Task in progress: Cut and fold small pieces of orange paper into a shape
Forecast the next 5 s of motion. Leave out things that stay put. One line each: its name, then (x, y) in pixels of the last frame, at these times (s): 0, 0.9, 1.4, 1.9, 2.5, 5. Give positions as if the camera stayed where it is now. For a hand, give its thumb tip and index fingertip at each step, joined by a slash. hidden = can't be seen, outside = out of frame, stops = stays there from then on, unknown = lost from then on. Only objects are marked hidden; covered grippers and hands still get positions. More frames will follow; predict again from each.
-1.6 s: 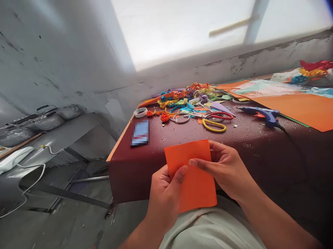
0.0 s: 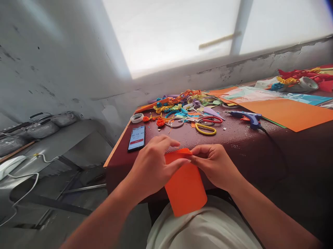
orange paper piece: (184, 183) (190, 160) (158, 124) (159, 130) (169, 145) (156, 135)
left hand: (186, 161)/(181, 150) (171, 153)/(184, 143) (168, 129)/(162, 138) (165, 136)/(166, 142) (166, 137)/(168, 137) (157, 132)/(160, 133)
right hand: (182, 163)/(185, 161) (202, 150)/(200, 157) unknown

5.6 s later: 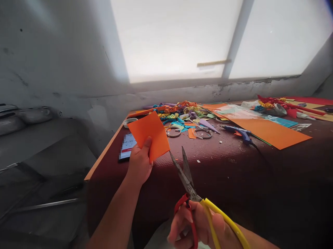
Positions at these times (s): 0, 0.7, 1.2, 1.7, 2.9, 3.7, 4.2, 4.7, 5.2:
scissors with red and yellow handles: (197, 200) (195, 200) (201, 206) hidden (199, 200) (199, 201) (201, 195) (198, 189) (200, 179)
orange paper piece: (149, 136) (149, 135) (152, 139) (151, 137) (150, 137) (150, 136) (153, 138) (158, 142) (158, 142)
left hand: (157, 137)/(152, 139) (156, 136)/(151, 141) (155, 138)/(154, 138) (156, 137)/(152, 139) (157, 137)/(151, 140) (157, 136)/(153, 136) (157, 140)/(156, 135) (158, 141)/(158, 139) (159, 144)/(160, 141)
right hand: (215, 217)/(188, 239) (214, 222)/(189, 225) (192, 209)/(194, 232) unknown

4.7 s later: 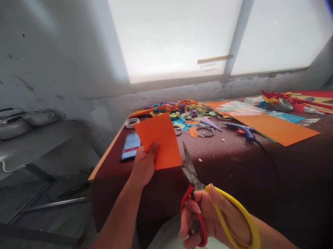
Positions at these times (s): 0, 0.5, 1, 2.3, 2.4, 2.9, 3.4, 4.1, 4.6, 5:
scissors with red and yellow handles: (200, 188) (202, 179) (207, 171) (206, 140) (200, 143) (201, 140) stops
orange paper piece: (159, 142) (159, 142) (164, 146) (166, 146) (165, 147) (166, 145) (175, 148) (199, 155) (208, 175) (208, 174)
left hand: (158, 141)/(159, 139) (160, 144)/(161, 140) (164, 145)/(165, 144) (168, 146)/(168, 144) (168, 145)/(167, 142) (170, 143)/(167, 140) (173, 138)/(172, 147) (196, 162)/(197, 149) (207, 167)/(209, 159) (206, 165)/(206, 161)
right hand: (210, 179)/(200, 214) (211, 169)/(201, 203) (213, 162)/(203, 193) (199, 144)/(209, 147) (197, 148)/(205, 146) (185, 136)/(187, 143) (186, 141)/(193, 145) (213, 161)/(218, 162) (225, 164)/(206, 148) (218, 163)/(204, 154)

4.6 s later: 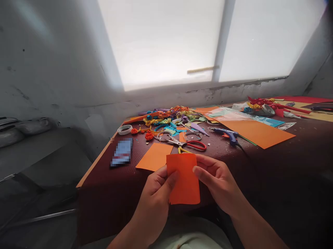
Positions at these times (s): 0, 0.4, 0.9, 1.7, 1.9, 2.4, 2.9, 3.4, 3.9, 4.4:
orange paper piece: (183, 178) (184, 177) (187, 184) (186, 188) (186, 186) (183, 183) (177, 178) (187, 176) (185, 170) (186, 174)
left hand: (181, 171)/(186, 164) (181, 169)/(186, 166) (180, 167)/(178, 168) (174, 163)/(174, 166) (175, 165)/(175, 166) (172, 164)/(171, 171) (182, 151)/(177, 161) (182, 161)/(181, 169) (194, 172)/(195, 176) (194, 176)/(196, 170)
right hand: (196, 168)/(185, 154) (189, 167)/(182, 160) (189, 170)/(184, 162) (188, 172)/(182, 165) (189, 170)/(185, 165) (189, 165)/(188, 161) (180, 173)/(183, 180) (194, 169)/(194, 166) (193, 163)/(188, 164) (190, 160)/(189, 164)

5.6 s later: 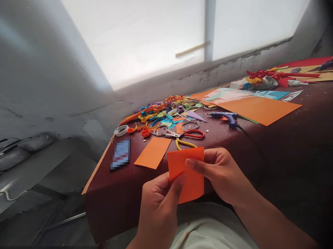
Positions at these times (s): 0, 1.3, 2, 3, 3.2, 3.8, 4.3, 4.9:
scissors with red and yellow handles: (182, 137) (182, 137) (182, 137) (182, 137) (182, 137) (182, 137) (180, 142) (177, 172)
orange paper piece: (186, 174) (177, 173) (180, 182) (169, 170) (173, 181) (176, 161) (134, 138) (133, 144)
left hand: (189, 177)/(193, 172) (178, 173)/(182, 169) (190, 152)/(180, 163) (176, 141)/(164, 149) (179, 148)/(169, 155) (181, 159)/(180, 174) (141, 139)/(138, 150) (140, 140)/(138, 148)
right hand: (189, 163)/(179, 157) (189, 149)/(186, 148) (178, 165)/(182, 172) (191, 172)/(195, 183) (198, 174)/(191, 163) (190, 143)/(187, 146) (185, 148)/(189, 142) (174, 189)/(179, 186)

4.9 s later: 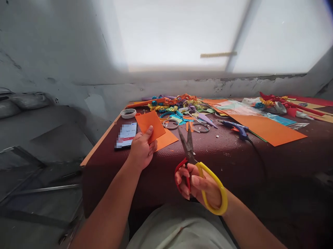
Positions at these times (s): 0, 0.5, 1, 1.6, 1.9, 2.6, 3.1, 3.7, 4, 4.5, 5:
scissors with red and yellow handles: (194, 164) (181, 167) (189, 165) (195, 163) (199, 161) (197, 155) (201, 150) (200, 138) (209, 136) stops
orange paper piece: (150, 127) (149, 126) (156, 129) (163, 134) (164, 135) (169, 141) (169, 140) (168, 136) (172, 138) (193, 127) (184, 129)
orange paper piece: hidden hidden hidden hidden hidden hidden hidden (153, 129) (155, 131) (164, 131) (173, 153)
left hand: (158, 125)/(152, 132) (157, 123)/(151, 134) (163, 129)/(160, 135) (168, 135)/(168, 144) (169, 137)/(171, 138) (173, 143)/(174, 147) (172, 143)/(174, 147) (171, 138)/(170, 138) (174, 140)/(168, 144) (172, 131)/(163, 127) (171, 141)/(171, 126)
right hand: (192, 179)/(189, 179) (180, 177)/(175, 187) (189, 162)/(186, 182) (195, 163)/(193, 181) (199, 162)/(196, 179) (197, 153)/(194, 172) (202, 147)/(196, 167) (198, 142)/(206, 141) (189, 141)/(183, 131) (199, 134)/(199, 142) (188, 131)/(192, 140)

